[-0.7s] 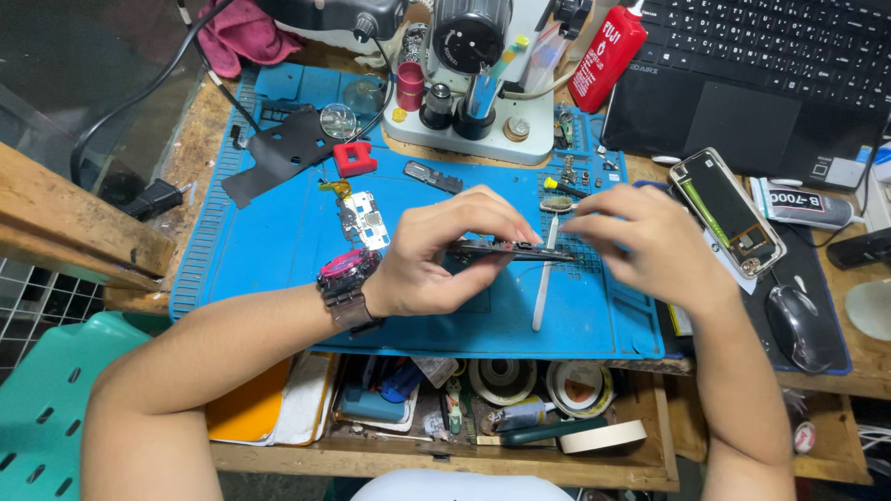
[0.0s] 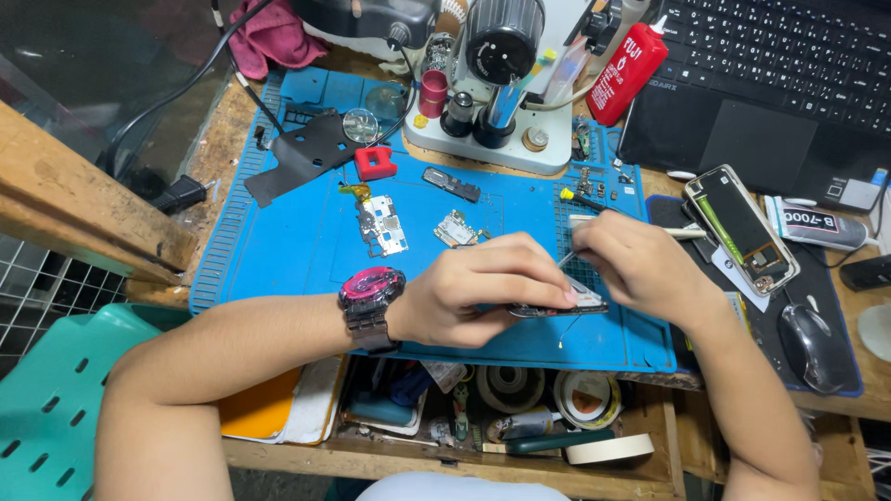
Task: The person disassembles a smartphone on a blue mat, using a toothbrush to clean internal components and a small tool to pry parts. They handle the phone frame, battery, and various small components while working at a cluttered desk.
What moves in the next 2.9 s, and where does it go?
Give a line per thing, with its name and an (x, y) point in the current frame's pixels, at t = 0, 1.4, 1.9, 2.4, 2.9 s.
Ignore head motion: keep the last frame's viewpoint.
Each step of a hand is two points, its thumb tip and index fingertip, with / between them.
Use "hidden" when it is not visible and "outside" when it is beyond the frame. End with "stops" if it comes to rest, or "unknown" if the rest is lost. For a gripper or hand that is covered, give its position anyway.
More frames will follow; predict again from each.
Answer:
long silver metal tweezers: (568, 259) (814, 206) (774, 381) (741, 380) (735, 377)
right hand: (596, 261)/(582, 244) (756, 228)/(747, 216) (785, 421)/(721, 351) (753, 430)/(691, 359) (735, 424)/(679, 358)

